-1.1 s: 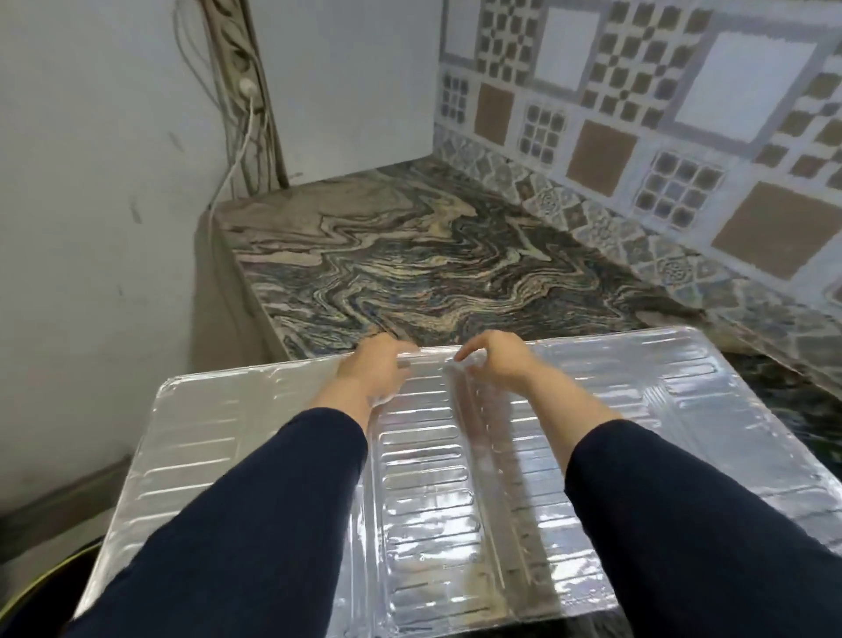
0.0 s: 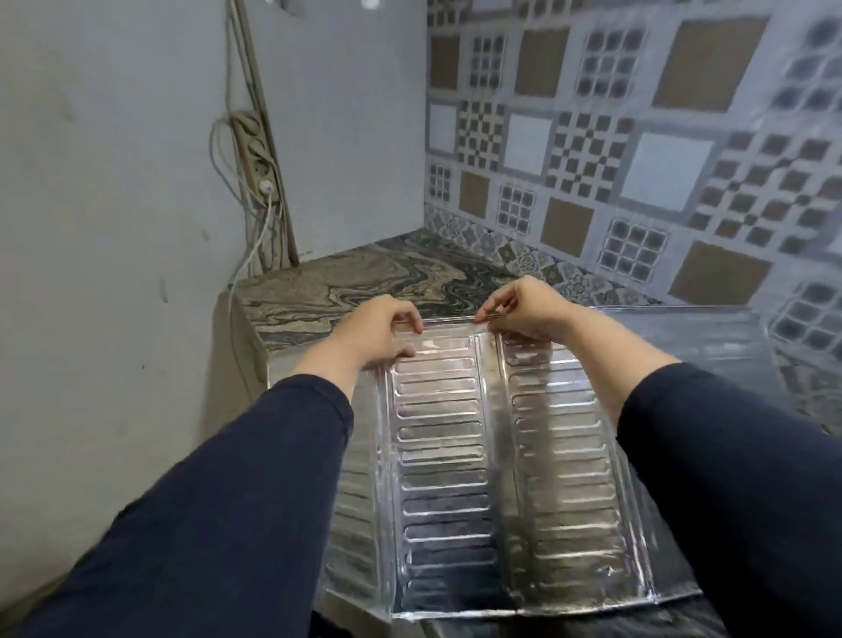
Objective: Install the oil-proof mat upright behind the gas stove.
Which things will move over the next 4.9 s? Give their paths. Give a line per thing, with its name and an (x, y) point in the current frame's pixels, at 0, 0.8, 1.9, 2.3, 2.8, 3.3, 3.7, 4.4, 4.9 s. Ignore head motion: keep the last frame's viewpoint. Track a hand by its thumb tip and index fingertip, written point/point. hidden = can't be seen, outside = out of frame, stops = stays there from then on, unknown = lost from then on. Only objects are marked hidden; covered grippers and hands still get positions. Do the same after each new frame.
silver foil folding oil-proof mat: (497, 463) (460, 370) outside outside outside outside outside outside outside
left hand: (419, 352)/(422, 331) (357, 238)/(391, 238) outside outside outside outside outside outside outside
right hand: (496, 327)/(479, 324) (630, 249)/(588, 250) outside outside outside outside outside outside outside

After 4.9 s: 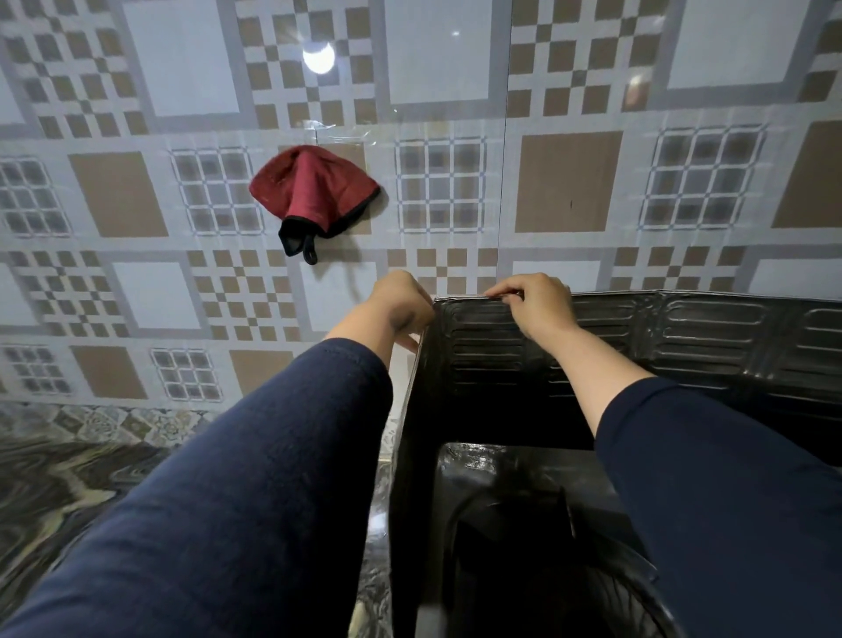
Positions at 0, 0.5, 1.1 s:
right hand: (505, 292)/(485, 293) (503, 303)/(486, 300) (488, 305)/(471, 299)

